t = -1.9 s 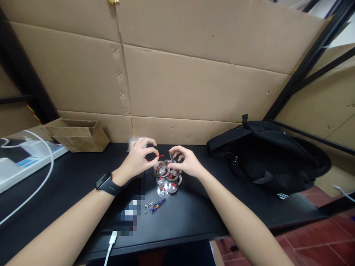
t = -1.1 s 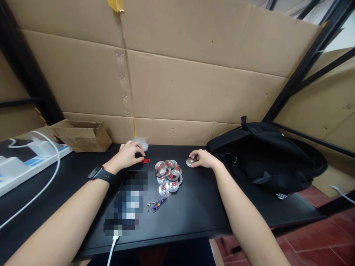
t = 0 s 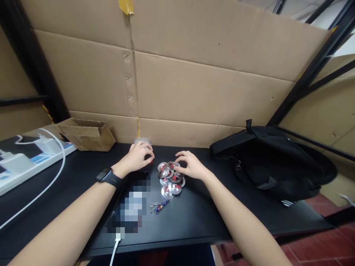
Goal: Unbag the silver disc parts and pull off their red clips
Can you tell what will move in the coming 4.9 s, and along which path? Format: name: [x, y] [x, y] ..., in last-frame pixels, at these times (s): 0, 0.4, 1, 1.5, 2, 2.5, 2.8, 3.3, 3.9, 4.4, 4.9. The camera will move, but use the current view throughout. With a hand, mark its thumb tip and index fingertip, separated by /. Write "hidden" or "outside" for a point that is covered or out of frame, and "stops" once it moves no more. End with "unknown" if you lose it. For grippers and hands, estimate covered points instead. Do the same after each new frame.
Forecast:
silver metal disc: [172, 166] [173, 165] [173, 159] [173, 161] [176, 162] [193, 163] [192, 164] [193, 164] [195, 164] hidden hidden
small red clip: hidden hidden hidden hidden [161, 157] [149, 160] [150, 161] hidden hidden hidden hidden
silver metal disc: hidden hidden hidden hidden hidden hidden hidden hidden [176, 165] [174, 150] [177, 148]
left hand: [153, 157]/[153, 159] [154, 158]/[153, 159] [169, 161]/[171, 161] [169, 165]/[172, 165] [157, 157]/[156, 158] [147, 159]/[146, 159] [156, 167]/[157, 164] [162, 165]/[161, 166] [167, 161]/[167, 162] [167, 164]/[168, 163] [167, 173]/[166, 173]
right hand: [175, 168]/[175, 165] [175, 166]/[174, 169] [178, 157]/[177, 157] [176, 161]/[174, 161] [179, 158]/[180, 161] [196, 160]/[194, 161] [196, 161]/[195, 162] [178, 163]/[177, 159] [166, 176]/[168, 162] [177, 153]/[177, 149] [180, 151]/[180, 147]

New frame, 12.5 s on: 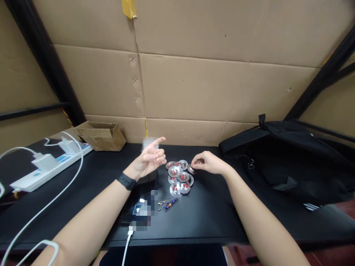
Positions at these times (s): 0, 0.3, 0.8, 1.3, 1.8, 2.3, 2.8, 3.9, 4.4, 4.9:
silver metal disc: [191, 168] [192, 169] [191, 167] [184, 158] [176, 161] [178, 158] [176, 161] [202, 162] stops
small red clip: hidden hidden hidden [186, 156] [178, 157] [178, 161] [173, 160] [158, 159] hidden hidden
left hand: [158, 158]/[165, 140] [158, 160]/[168, 140] [166, 164]/[170, 145] [177, 165]/[180, 163] [175, 160]/[176, 158] [175, 160]/[176, 160] [172, 161]/[172, 162] [156, 159]/[157, 159] [158, 158]/[161, 160] [162, 161]/[165, 162]
right hand: [193, 167]/[192, 168] [193, 167]/[192, 167] [193, 166]/[192, 167] [186, 159]/[186, 158] [178, 161]/[179, 159] [176, 168]/[177, 153] [176, 169]/[174, 155] [201, 166]/[198, 158] [177, 177]/[173, 176] [179, 180]/[172, 177]

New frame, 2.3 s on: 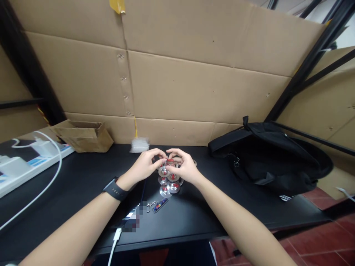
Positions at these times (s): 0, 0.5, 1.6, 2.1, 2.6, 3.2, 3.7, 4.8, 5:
silver metal disc: [168, 158] [166, 161] [192, 161] [193, 163] [193, 163] [193, 163] [193, 163] hidden hidden
small red clip: [168, 161] [163, 160] [148, 159] hidden hidden hidden hidden hidden hidden
silver metal disc: hidden hidden hidden [168, 171] [164, 172] [164, 163] [164, 161] [187, 155] [192, 161]
small red clip: hidden hidden hidden hidden hidden [163, 162] [166, 161] [152, 158] [150, 160]
left hand: [165, 160]/[166, 160] [162, 161]/[162, 162] [146, 159]/[147, 159] [148, 159]/[151, 161] [152, 162]/[155, 163] [162, 165]/[165, 166] [165, 162]/[164, 162] [148, 158]/[150, 158] [145, 161]/[148, 161]
right hand: [166, 168]/[167, 153] [166, 169]/[164, 155] [191, 165]/[188, 158] [167, 177]/[163, 176] [169, 180]/[162, 178] [167, 163]/[162, 164] [168, 158]/[165, 160] [184, 163]/[185, 153] [191, 165]/[193, 159]

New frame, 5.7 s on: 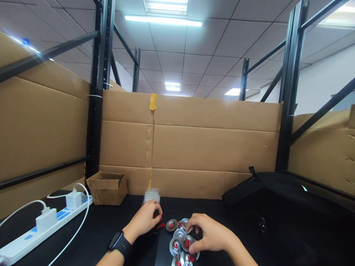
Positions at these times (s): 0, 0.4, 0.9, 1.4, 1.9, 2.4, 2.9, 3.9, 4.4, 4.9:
silver metal disc: [188, 243] [188, 244] [189, 244] [184, 210] [187, 211] [186, 221] [206, 217] [207, 220] stops
small red clip: [187, 243] [187, 245] [186, 246] [183, 211] [184, 208] [182, 217] [160, 215] hidden hidden hidden
silver metal disc: hidden hidden hidden hidden hidden hidden [183, 226] [183, 226] [181, 226] [184, 215]
left hand: [159, 217]/[162, 217] [164, 219]/[166, 220] [167, 221]/[169, 224] [180, 222]/[184, 222] [181, 222]/[184, 217] [181, 222]/[181, 222] [158, 214]/[157, 217] [159, 223]/[162, 216] [158, 224]/[162, 216] [166, 217]/[168, 214]
right hand: [193, 250]/[189, 234] [192, 259]/[186, 250] [193, 253]/[188, 247] [186, 221]/[186, 205] [188, 223]/[189, 208] [182, 234]/[184, 208] [208, 222]/[202, 213] [190, 223]/[181, 217] [187, 227]/[177, 229] [191, 215]/[182, 214]

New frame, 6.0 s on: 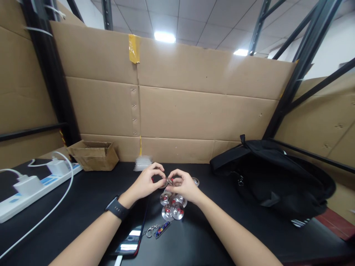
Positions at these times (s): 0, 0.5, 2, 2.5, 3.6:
silver metal disc: [170, 182] [178, 176] [194, 180] hidden hidden
silver metal disc: [162, 184] [162, 184] [163, 186] [166, 182] [193, 180]
small red clip: [163, 184] [163, 184] [163, 186] [167, 180] [148, 180]
left hand: [165, 180]/[165, 181] [159, 175]/[159, 176] [162, 186]/[163, 186] [161, 178]/[162, 179] [146, 178]/[146, 178]
right hand: [166, 191]/[169, 179] [173, 188]/[175, 173] [194, 188]/[190, 178] [171, 190]/[170, 171] [193, 188]/[191, 178]

